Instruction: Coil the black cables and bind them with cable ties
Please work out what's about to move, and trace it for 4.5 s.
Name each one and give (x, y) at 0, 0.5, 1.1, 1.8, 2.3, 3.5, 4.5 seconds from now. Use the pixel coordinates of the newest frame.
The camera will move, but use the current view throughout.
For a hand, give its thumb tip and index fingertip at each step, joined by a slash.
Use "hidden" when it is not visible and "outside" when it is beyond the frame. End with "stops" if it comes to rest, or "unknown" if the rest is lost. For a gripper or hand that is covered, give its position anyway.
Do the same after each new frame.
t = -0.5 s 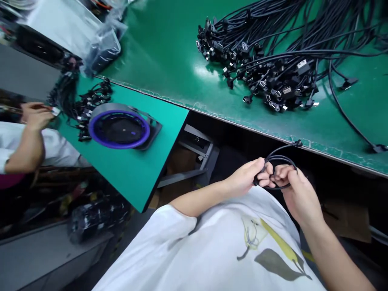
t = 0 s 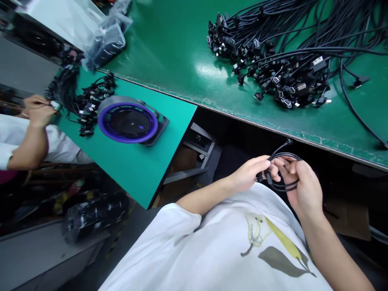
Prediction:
black cable with plugs: (283, 171) (293, 173) (292, 185) (296, 187) (301, 188) (311, 171) (294, 162)
left hand: (272, 161)/(280, 165) (290, 175)/(283, 185) (298, 184)/(294, 196) (301, 211)/(297, 199) (300, 183)/(298, 201) (317, 169)/(303, 181) (287, 169)/(288, 173)
right hand: (299, 161)/(294, 173) (313, 160)/(304, 157) (299, 147)/(292, 152) (302, 151)/(296, 160) (319, 147)/(312, 151) outside (292, 180)/(281, 171)

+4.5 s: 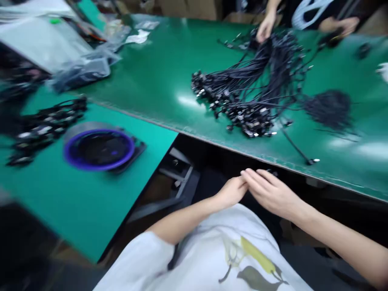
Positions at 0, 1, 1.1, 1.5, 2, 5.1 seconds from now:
black cable with plugs: (258, 178) (257, 178) (256, 177) (252, 190) (263, 180) hidden
left hand: (253, 185)/(255, 188) (262, 181)/(258, 181) (260, 178)/(257, 177) (259, 189)/(259, 194) (268, 186)/(262, 175) (247, 195)/(252, 203)
right hand: (257, 193)/(249, 186) (257, 187)/(258, 186) (257, 186)/(257, 185) (264, 194)/(264, 196) (277, 184)/(272, 188) (287, 191)/(284, 183)

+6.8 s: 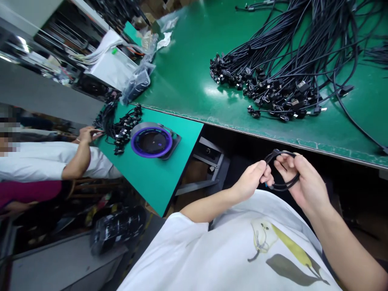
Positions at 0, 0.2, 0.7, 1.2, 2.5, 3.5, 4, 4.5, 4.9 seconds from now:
black cable with plugs: (281, 170) (281, 173) (279, 183) (283, 185) (296, 156) (304, 159) (295, 170) (310, 160) (307, 134)
left hand: (264, 160)/(266, 176) (271, 166)/(270, 183) (282, 202)/(290, 202) (289, 192)/(285, 201) (295, 162)/(295, 174) (300, 162)/(306, 176) (299, 167)/(290, 179) (301, 155)/(295, 170) (301, 137)/(305, 146)
right hand: (295, 155)/(288, 161) (272, 168)/(278, 153) (282, 165)/(269, 175) (286, 155)/(279, 164) (330, 162)/(316, 140) (314, 146)/(310, 143) (295, 175)/(301, 177) outside unknown

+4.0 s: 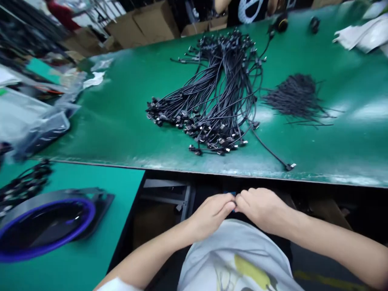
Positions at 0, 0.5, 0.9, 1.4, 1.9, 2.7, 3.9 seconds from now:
black cable with plugs: (235, 202) (245, 188) (232, 168) (223, 190) (207, 223) (216, 200) (226, 188)
left hand: (235, 201)/(233, 214) (236, 187)/(237, 201) (227, 175)/(235, 179) (222, 195)/(232, 191) (217, 209)/(220, 212) (210, 211)/(223, 209) (227, 202)/(226, 170)
right hand: (236, 208)/(242, 207) (312, 98)/(307, 96) unknown

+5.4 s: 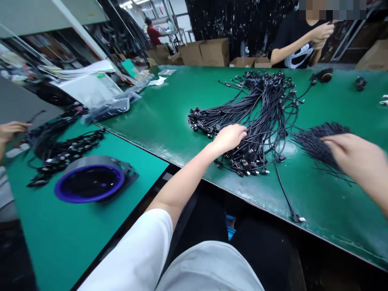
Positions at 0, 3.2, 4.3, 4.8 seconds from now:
black cable with plugs: hidden (237, 218) (247, 251) (245, 242)
left hand: (247, 134)/(249, 132) (225, 206)/(233, 226) (250, 273)/(254, 264) (250, 243)/(258, 255)

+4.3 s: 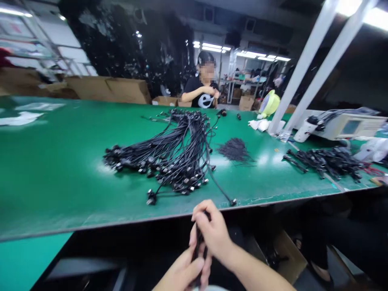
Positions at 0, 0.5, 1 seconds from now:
black cable with plugs: (201, 241) (198, 236) (199, 232)
left hand: (206, 252)/(210, 250) (201, 232)/(211, 240) (201, 225)/(211, 236)
right hand: (196, 210)/(196, 213) (195, 204)/(196, 204) (202, 194)/(201, 201)

